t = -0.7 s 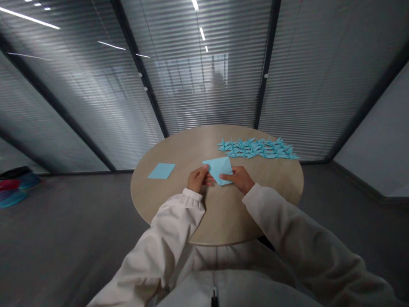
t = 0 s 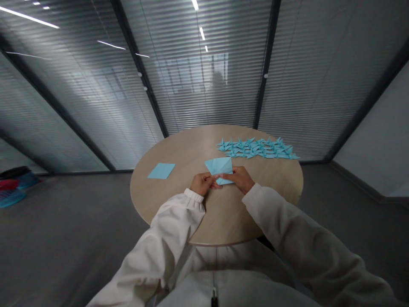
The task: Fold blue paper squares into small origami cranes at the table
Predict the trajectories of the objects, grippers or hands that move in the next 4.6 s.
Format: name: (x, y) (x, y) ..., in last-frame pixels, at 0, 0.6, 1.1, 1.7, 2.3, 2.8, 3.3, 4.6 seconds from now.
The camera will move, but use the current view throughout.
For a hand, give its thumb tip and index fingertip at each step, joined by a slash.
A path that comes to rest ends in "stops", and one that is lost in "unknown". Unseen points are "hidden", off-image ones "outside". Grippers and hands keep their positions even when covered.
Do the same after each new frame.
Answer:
partly folded blue origami paper: (220, 169) (222, 167) (220, 170) (217, 176) (219, 175) (215, 176) (214, 176) (216, 182)
left hand: (220, 176)/(217, 182) (222, 178)/(219, 187) (217, 174)/(215, 177) (195, 160)/(201, 167) (216, 171)/(215, 174) (210, 168)/(205, 177) unknown
right hand: (221, 176)/(220, 174) (221, 174)/(221, 174) (220, 178)/(219, 175) (218, 185)/(218, 182) (225, 168)/(224, 168) (224, 172)/(217, 168) (223, 176)/(213, 172) (217, 178)/(221, 182)

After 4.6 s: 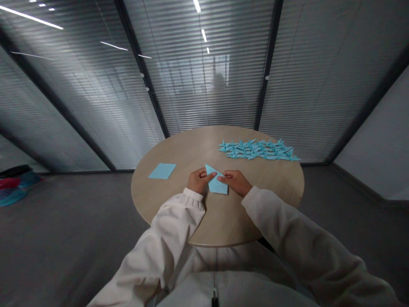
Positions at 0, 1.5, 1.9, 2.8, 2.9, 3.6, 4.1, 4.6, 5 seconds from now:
right hand: (218, 179)/(222, 183) (216, 188)/(219, 188) (216, 188)/(218, 188) (216, 186)/(220, 188) (216, 183)/(223, 188) (218, 180)/(224, 187) (218, 179)/(223, 187) (219, 178)/(221, 183) (225, 172)/(226, 178)

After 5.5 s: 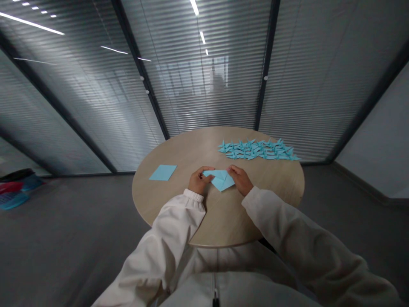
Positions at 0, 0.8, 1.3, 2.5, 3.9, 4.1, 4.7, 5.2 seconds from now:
partly folded blue origami paper: (220, 179) (221, 176) (219, 181) (213, 171) (215, 170) stops
left hand: (215, 176)/(213, 170) (214, 174)/(211, 175) (220, 180)/(214, 185) (212, 174)/(212, 170) (220, 178)/(213, 182) (219, 177)/(211, 183) (219, 179)/(210, 182) (217, 177)/(212, 176)
right hand: (227, 169)/(229, 176) (230, 171)/(227, 164) (226, 173)/(219, 167) (216, 186)/(214, 184) (219, 177)/(223, 182) (220, 176)/(225, 177) (221, 179)/(222, 166) (221, 180)/(222, 172)

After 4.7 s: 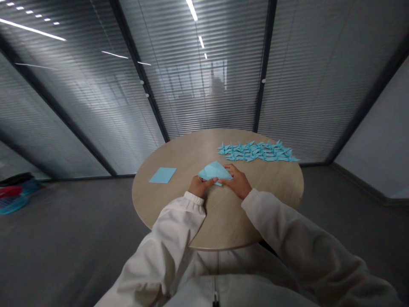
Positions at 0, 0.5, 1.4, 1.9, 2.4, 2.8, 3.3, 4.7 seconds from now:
left hand: (218, 181)/(210, 184) (217, 179)/(212, 178) (208, 172)/(207, 172) (207, 172)/(205, 171) (208, 171)/(204, 172) (209, 172)/(204, 172) (207, 171)/(204, 173) (213, 175)/(212, 177)
right hand: (220, 181)/(222, 168) (220, 182)/(221, 173) (221, 181)/(222, 180) (220, 182)/(220, 179) (219, 183)/(219, 180) (219, 185)/(220, 183) stops

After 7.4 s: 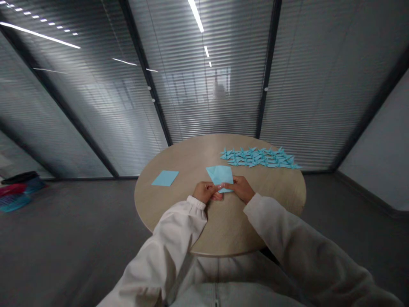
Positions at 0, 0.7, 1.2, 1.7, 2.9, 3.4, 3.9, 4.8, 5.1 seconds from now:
partly folded blue origami paper: (222, 177) (221, 181) (220, 185) (217, 187) (218, 190) (217, 191) (217, 193) stops
left hand: (224, 186)/(220, 194) (216, 179)/(216, 183) (215, 178)/(215, 185) (212, 176)/(208, 186) (220, 183)/(216, 176) (219, 183)/(215, 180) (218, 180)/(214, 182) (212, 176)/(210, 180) (210, 174)/(210, 180)
right hand: (223, 184)/(224, 187) (221, 187)/(221, 186) (226, 179)/(223, 175) (226, 184)/(217, 180) (220, 186)/(223, 191) (219, 188)/(221, 191) (219, 190)/(222, 194) (217, 193)/(221, 196) (217, 194)/(221, 196)

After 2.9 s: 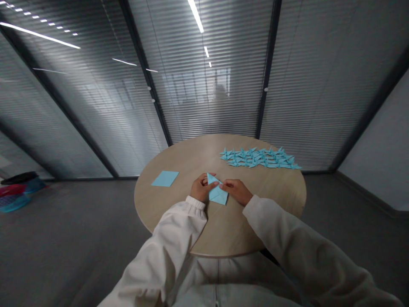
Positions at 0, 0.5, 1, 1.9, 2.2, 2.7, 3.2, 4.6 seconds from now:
left hand: (220, 184)/(216, 176) (219, 184)/(215, 180) (217, 180)/(214, 183) (212, 176)/(210, 181) (210, 175)/(210, 181) (209, 175)/(210, 179) (216, 181)/(212, 185) (217, 182)/(212, 180)
right hand: (220, 186)/(223, 192) (219, 189)/(221, 192) (218, 190)/(222, 195) (217, 193)/(221, 196) (217, 194)/(221, 197) (217, 194)/(221, 198) (218, 193)/(222, 197) (221, 187)/(221, 189)

